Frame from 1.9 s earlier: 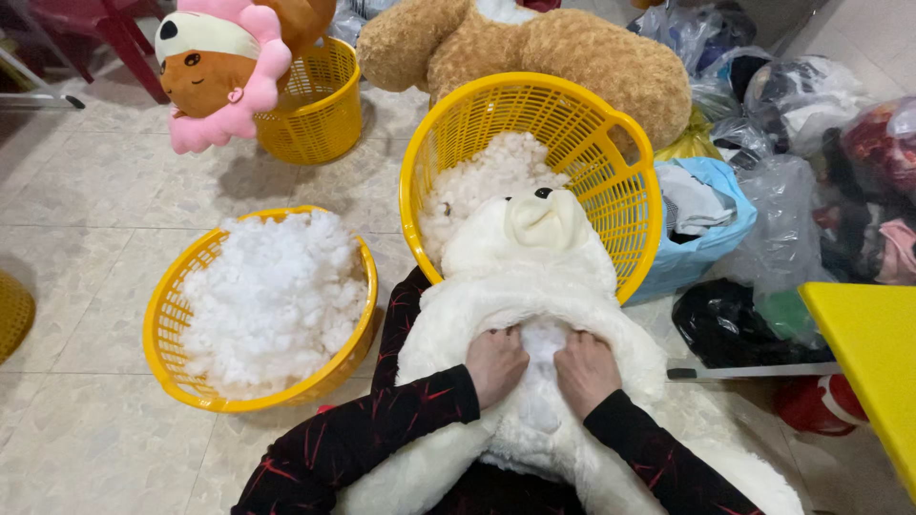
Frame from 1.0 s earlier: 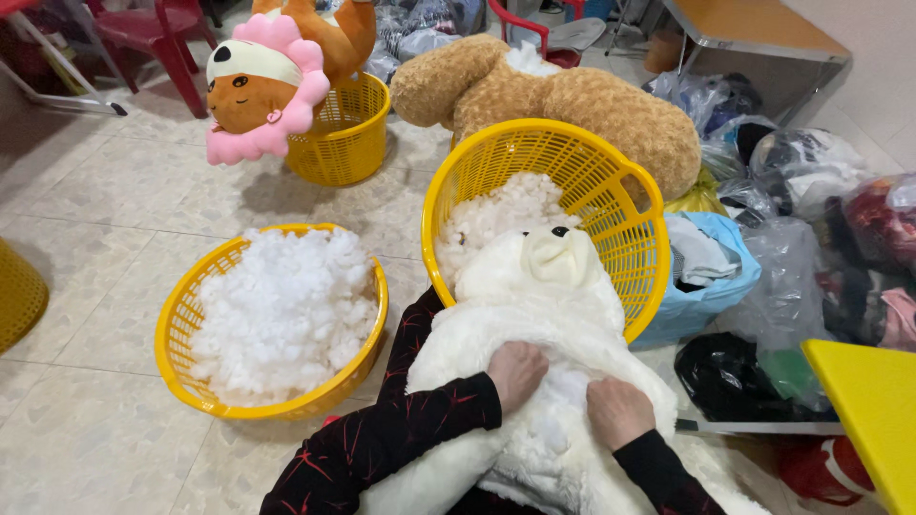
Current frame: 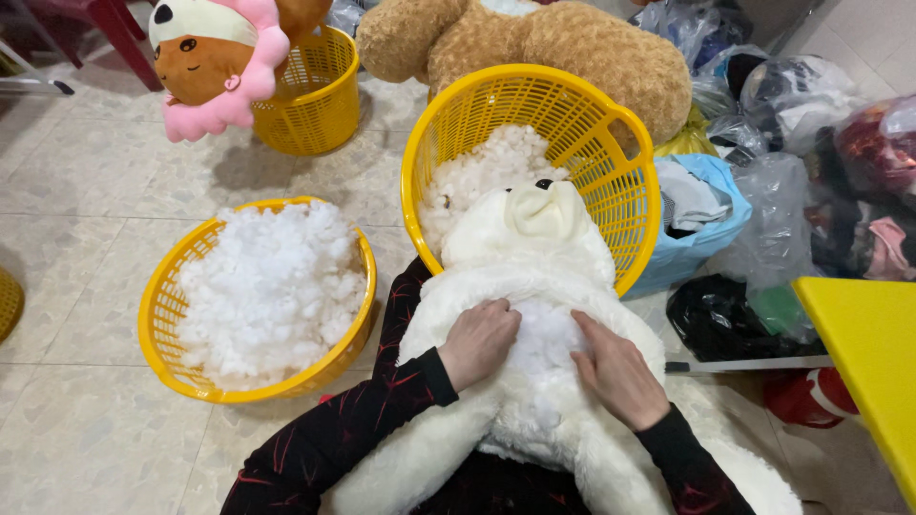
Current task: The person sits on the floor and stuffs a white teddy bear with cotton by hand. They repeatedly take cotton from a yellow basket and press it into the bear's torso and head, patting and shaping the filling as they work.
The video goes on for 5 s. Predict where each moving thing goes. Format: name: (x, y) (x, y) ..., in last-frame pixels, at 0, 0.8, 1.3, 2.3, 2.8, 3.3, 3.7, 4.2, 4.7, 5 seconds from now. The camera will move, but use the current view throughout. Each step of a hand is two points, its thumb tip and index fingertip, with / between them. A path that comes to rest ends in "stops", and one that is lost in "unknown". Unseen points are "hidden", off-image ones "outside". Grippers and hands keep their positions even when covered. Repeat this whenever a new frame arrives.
white teddy bear: (531, 323) (535, 325) (521, 309) (524, 300) (524, 300) (524, 300) (524, 300) (515, 325) (523, 324) (528, 327)
handful of white cotton: hidden hidden hidden (507, 179) (505, 176) (534, 130) (589, 264) (574, 327) (572, 326) (571, 341)
left hand: (508, 335)/(506, 332) (534, 355)/(554, 322) (481, 190)/(481, 171) (495, 190)/(498, 187) (503, 167)/(495, 161) (539, 126)/(542, 121) (578, 251)/(594, 224) (534, 376)/(575, 310) (551, 337)/(569, 290) (527, 343)/(525, 340)
right hand: (583, 351)/(582, 319) (565, 370)/(572, 324) (562, 154)/(566, 156) (501, 189)/(523, 152) (511, 188)/(508, 184) (565, 123)/(576, 109) (636, 234)/(595, 235) (599, 385)/(588, 322) (580, 359)/(586, 314) (613, 366)/(604, 355)

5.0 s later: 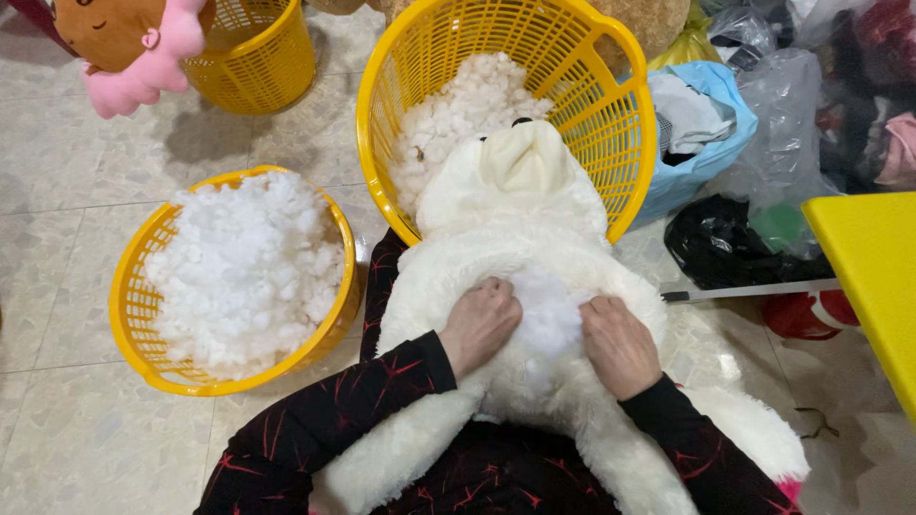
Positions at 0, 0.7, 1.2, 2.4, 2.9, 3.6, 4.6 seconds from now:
white teddy bear: (518, 279) (514, 277) (511, 270) (519, 270) (520, 269) (528, 268) (528, 251)
handful of white cotton: (548, 312) (580, 330) (534, 308) (545, 298) (523, 301) (512, 304) (535, 293)
left hand: (502, 318)/(500, 315) (560, 364)/(570, 299) (507, 314)/(499, 311) (491, 283)/(494, 283) (503, 337)/(537, 265) (510, 340)/(519, 271) (515, 324)/(531, 259)
right hand: (594, 334)/(584, 322) (601, 361)/(596, 295) (564, 329)/(566, 328) (611, 297)/(603, 284) (518, 329)/(528, 317) (511, 334)/(521, 277) (542, 314)/(549, 269)

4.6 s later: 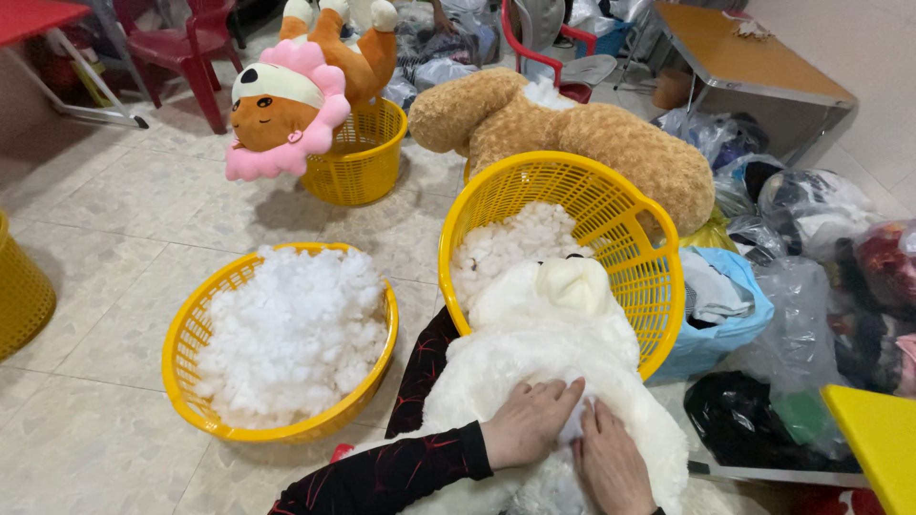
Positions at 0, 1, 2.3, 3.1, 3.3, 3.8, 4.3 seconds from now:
handful of white cotton: (575, 415) (577, 410) (585, 408) stops
left hand: (555, 440)/(579, 380) (560, 440)/(581, 369) (560, 447)/(587, 371) (562, 414)/(562, 404) (560, 426)/(578, 382) (568, 431)/(577, 391) (556, 420)/(551, 415)
right hand: (576, 440)/(588, 397) (584, 433)/(588, 400) (580, 439)/(607, 383) (595, 427)/(603, 402) (593, 431)/(612, 397) (585, 438)/(595, 387) (605, 436)/(609, 412)

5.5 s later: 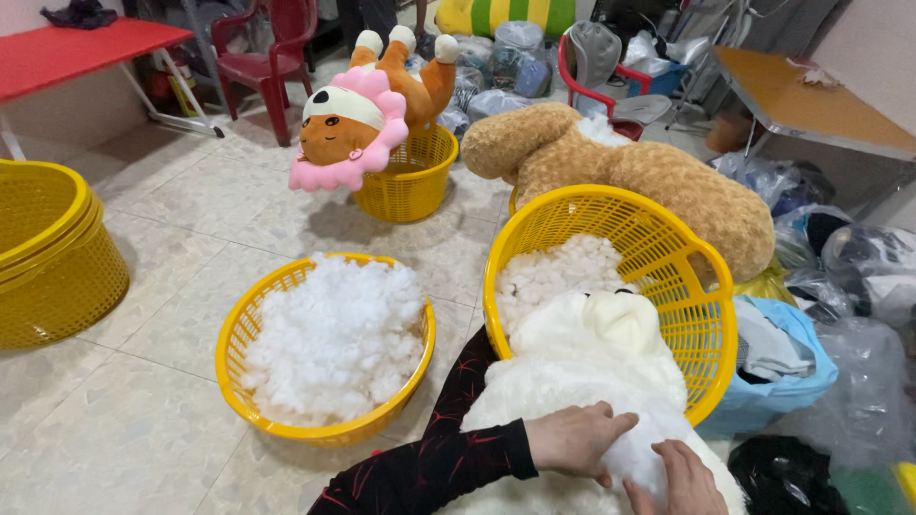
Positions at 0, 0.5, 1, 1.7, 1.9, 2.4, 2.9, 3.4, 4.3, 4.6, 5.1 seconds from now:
white teddy bear: (590, 409) (581, 410) (588, 398) (582, 387) (584, 385) (581, 389) (581, 390) stops
handful of white cotton: (640, 449) (625, 441) (646, 437) (633, 419) (639, 421) (630, 422) (632, 428) (637, 428) (620, 425) stops
left hand: (602, 480)/(626, 420) (631, 287)/(611, 210) (614, 456)/(628, 424) (616, 443)/(611, 441) (613, 444)/(604, 444) (604, 443)/(598, 441) (607, 445)/(601, 445) (617, 448)/(620, 427) (604, 456)/(595, 451) stops
right hand: (626, 482)/(660, 443) (623, 478)/(661, 419) (638, 437)/(639, 406) (644, 424)/(642, 394) (644, 415)/(643, 390) (616, 421)/(616, 398) (643, 465)/(643, 441) (597, 425)/(599, 408) (582, 433)/(588, 414) (593, 435)/(610, 413) (600, 453)/(607, 421)

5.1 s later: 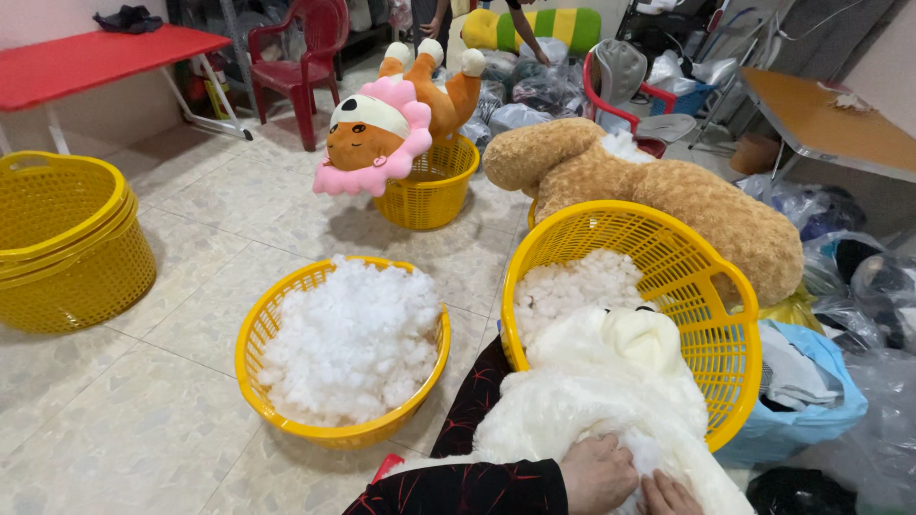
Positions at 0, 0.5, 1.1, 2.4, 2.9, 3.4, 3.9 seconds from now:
handful of white cotton: (643, 452) (643, 456) (644, 455) (646, 475) (678, 485) (669, 475) (666, 475)
left hand: (618, 488)/(609, 484) (624, 485)/(624, 474) (624, 484)/(622, 476) (614, 452)/(613, 446) (644, 467)/(644, 467) (628, 447)/(632, 444) (649, 503)/(679, 448)
right hand: (617, 479)/(626, 446) (642, 482)/(635, 463) (649, 488)/(640, 473) (688, 510)/(680, 475) (687, 493)/(687, 478) (691, 491)/(703, 463) (669, 496)/(680, 465)

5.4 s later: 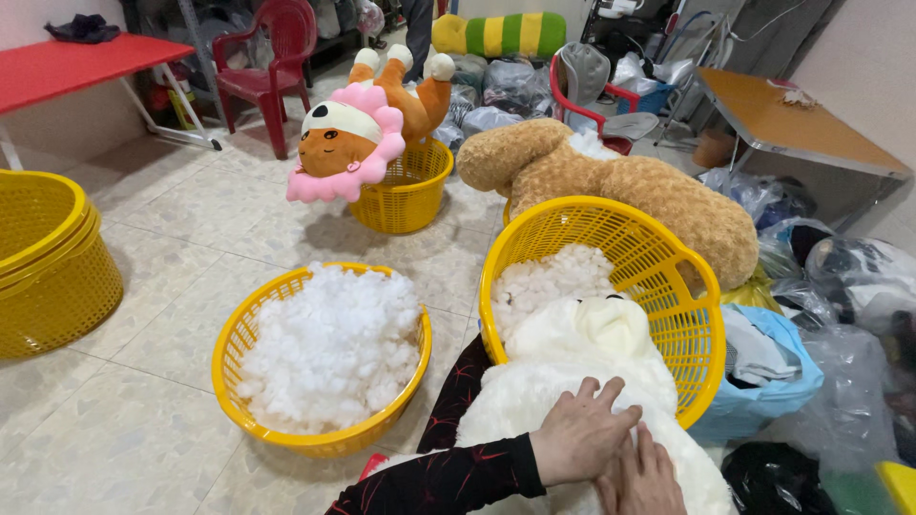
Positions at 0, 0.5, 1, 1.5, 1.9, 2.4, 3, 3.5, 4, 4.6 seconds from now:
handful of white cotton: (631, 432) (631, 453) (614, 428) (609, 436) (633, 435) (635, 439) (635, 422) (619, 438) (629, 433) (629, 443)
left hand: (604, 459)/(630, 417) (610, 451)/(608, 446) (621, 353)/(618, 279) (588, 249)/(548, 208) (613, 451)/(616, 426) (598, 458)/(593, 453) (606, 453)/(613, 436) (613, 315)/(586, 249) (604, 455)/(598, 451) (603, 433)/(607, 420)
right hand: (607, 477)/(627, 432) (651, 468)/(653, 456) (622, 475)/(632, 432) (604, 480)/(617, 440) (609, 473)/(637, 434) (649, 468)/(657, 442) (601, 452)/(615, 411) (618, 464)/(641, 423) (618, 465)/(620, 432) (631, 472)/(653, 417)

